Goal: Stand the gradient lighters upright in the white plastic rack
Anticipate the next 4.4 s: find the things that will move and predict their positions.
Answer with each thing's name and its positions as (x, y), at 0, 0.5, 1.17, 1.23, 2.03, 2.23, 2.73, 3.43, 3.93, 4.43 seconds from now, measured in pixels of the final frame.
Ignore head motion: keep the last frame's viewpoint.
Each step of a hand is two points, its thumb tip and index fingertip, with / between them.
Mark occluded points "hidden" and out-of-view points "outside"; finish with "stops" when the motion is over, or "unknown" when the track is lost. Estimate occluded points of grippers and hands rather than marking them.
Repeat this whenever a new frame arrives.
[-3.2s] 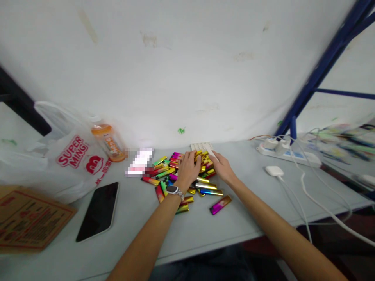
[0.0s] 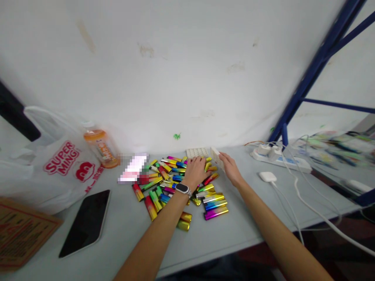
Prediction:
white plastic rack: (216, 152) (198, 154) (176, 153) (174, 153) (155, 153) (155, 154) (155, 158) (148, 161) stops
white plastic rack: (198, 153) (198, 153) (198, 153) (198, 153) (198, 153) (198, 153) (198, 153) (176, 156) (171, 157) (170, 158)
left hand: (211, 170)/(206, 164) (184, 160)/(179, 156) (167, 163)/(163, 163) (166, 164)/(162, 164) (164, 167)/(161, 168) (164, 168)/(162, 167) (165, 169)/(162, 167) (168, 169)/(166, 164) (164, 167)/(164, 166) (163, 169)/(163, 167)
right hand: (220, 155)/(215, 153) (207, 146)/(201, 151) unknown

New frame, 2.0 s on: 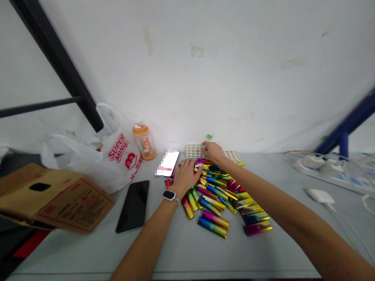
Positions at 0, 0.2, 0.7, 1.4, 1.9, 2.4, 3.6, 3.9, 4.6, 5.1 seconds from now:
white plastic rack: (196, 151) (195, 151) (195, 155) (187, 155) stops
white plastic rack: (231, 155) (231, 155) (231, 155) (212, 156) (209, 158) (206, 157) (211, 160) stops
magenta-gold gradient lighter: hidden hidden hidden hidden hidden hidden (199, 169) (200, 170) (199, 170) (207, 174)
left hand: (202, 166)/(197, 166) (201, 167)/(197, 166) (202, 168)/(197, 165) (205, 168)/(201, 163) (202, 166)/(200, 165) (200, 168)/(198, 165) (206, 168)/(203, 170) (208, 168)/(205, 175) (206, 168)/(204, 178) (198, 165)/(211, 178)
right hand: (204, 149)/(203, 145) (204, 151)/(201, 144) (208, 151)/(205, 149) (214, 157)/(212, 156) (212, 160)/(213, 159) (209, 163)/(210, 162) (214, 171)/(213, 176) (209, 162)/(210, 172) (218, 162)/(215, 175) (203, 176)/(201, 171)

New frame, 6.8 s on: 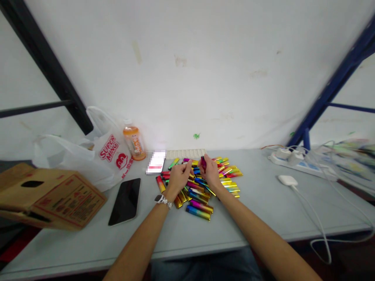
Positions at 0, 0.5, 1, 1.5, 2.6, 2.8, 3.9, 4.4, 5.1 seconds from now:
magenta-gold gradient lighter: hidden (195, 155) (176, 146) stops
magenta-gold gradient lighter: hidden hidden hidden hidden (184, 160) (188, 154) (203, 166) (202, 166) (203, 163)
left hand: (192, 161)/(193, 174) (186, 161)/(188, 174) (180, 164)/(180, 176) (181, 164)/(180, 176) (179, 163)/(179, 174) (179, 163)/(179, 173) (187, 164)/(187, 175) stops

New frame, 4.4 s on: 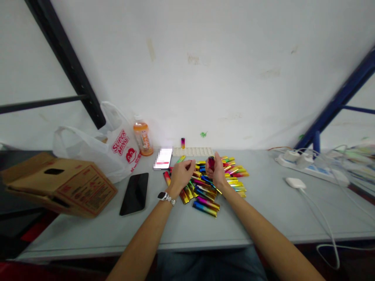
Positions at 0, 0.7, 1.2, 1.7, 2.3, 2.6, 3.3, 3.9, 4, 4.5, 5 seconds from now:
magenta-gold gradient lighter: (211, 163) (213, 160) (200, 148) (187, 145) stops
dark silver-gold gradient lighter: hidden hidden hidden hidden hidden hidden hidden (193, 162) (194, 162) (204, 150) (213, 163)
left hand: (195, 161)/(194, 172) (195, 161)/(193, 173) (194, 162)/(192, 173) (193, 162)/(192, 172) (184, 159)/(184, 166) (182, 158)/(183, 166) (185, 160)/(186, 168) (185, 159)/(186, 167) (186, 159)/(186, 168) (188, 160)/(188, 170) (199, 164)/(197, 175)
right hand: (214, 153)/(209, 167) (214, 151)/(209, 163) (193, 145)/(194, 145) (186, 140)/(186, 141) (184, 142)/(182, 140) (188, 146)/(184, 138) (187, 147)/(183, 139) (197, 162)/(197, 158) (196, 164)/(197, 162) (201, 153)/(204, 153) (212, 156)/(208, 165)

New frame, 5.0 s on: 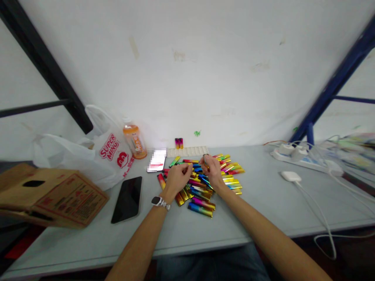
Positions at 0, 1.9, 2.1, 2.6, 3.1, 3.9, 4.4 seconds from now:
dark silver-gold gradient lighter: (206, 162) hidden (202, 161) (191, 146) (184, 144) stops

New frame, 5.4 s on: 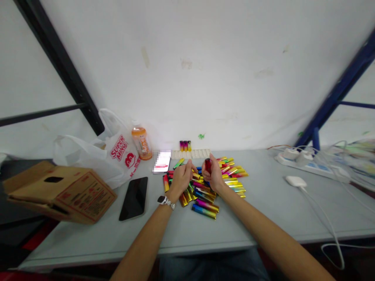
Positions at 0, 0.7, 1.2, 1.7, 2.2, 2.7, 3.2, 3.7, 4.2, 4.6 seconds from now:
red-gold gradient lighter: (208, 165) (208, 165) (208, 164) (208, 164) (196, 149) (190, 146) stops
blue-gold gradient lighter: hidden hidden hidden hidden hidden hidden hidden (205, 169) (201, 158) (207, 161)

